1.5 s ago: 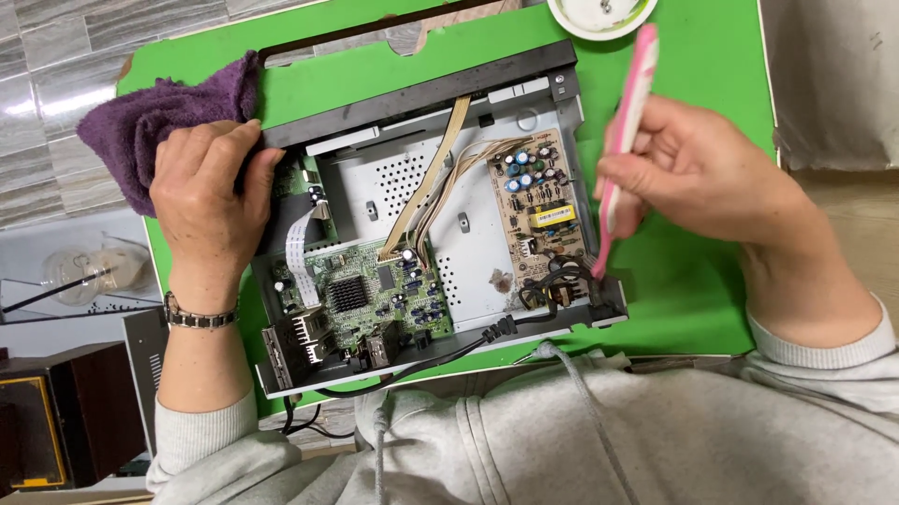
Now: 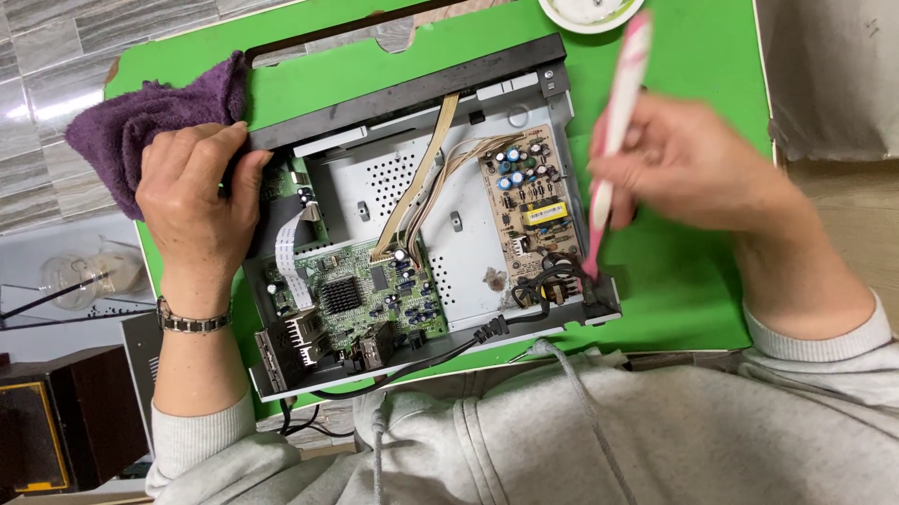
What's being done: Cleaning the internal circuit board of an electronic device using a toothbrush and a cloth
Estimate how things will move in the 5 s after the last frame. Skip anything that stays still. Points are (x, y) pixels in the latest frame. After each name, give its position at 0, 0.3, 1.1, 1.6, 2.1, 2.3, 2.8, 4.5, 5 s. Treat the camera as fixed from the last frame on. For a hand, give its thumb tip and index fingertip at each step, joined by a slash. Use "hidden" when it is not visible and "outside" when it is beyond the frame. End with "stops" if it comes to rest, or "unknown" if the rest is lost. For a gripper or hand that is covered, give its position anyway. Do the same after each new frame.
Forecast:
pink and white toothbrush: (614, 140) (625, 124) (618, 129) (619, 119) (648, 120) (738, 159) (694, 235) hidden hidden
right hand: (588, 172)/(594, 163) (603, 145)/(605, 134) (594, 150)/(599, 142) (602, 135)/(610, 121) (609, 140)/(630, 121) (708, 149)/(738, 147) (697, 201)/(703, 233) unknown

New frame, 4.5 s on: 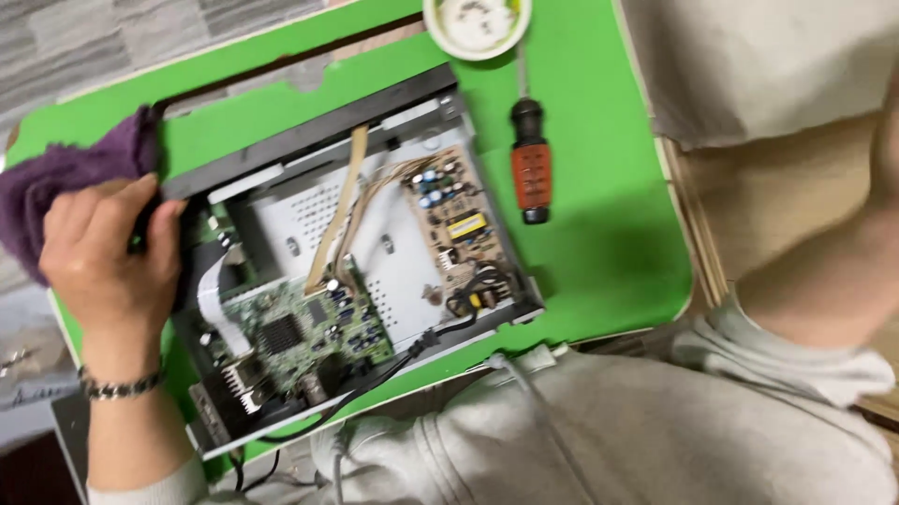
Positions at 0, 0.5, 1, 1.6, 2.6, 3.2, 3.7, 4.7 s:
pink and white toothbrush: hidden hidden hidden (631, 165) (588, 311) (584, 310) (560, 309) (552, 314)

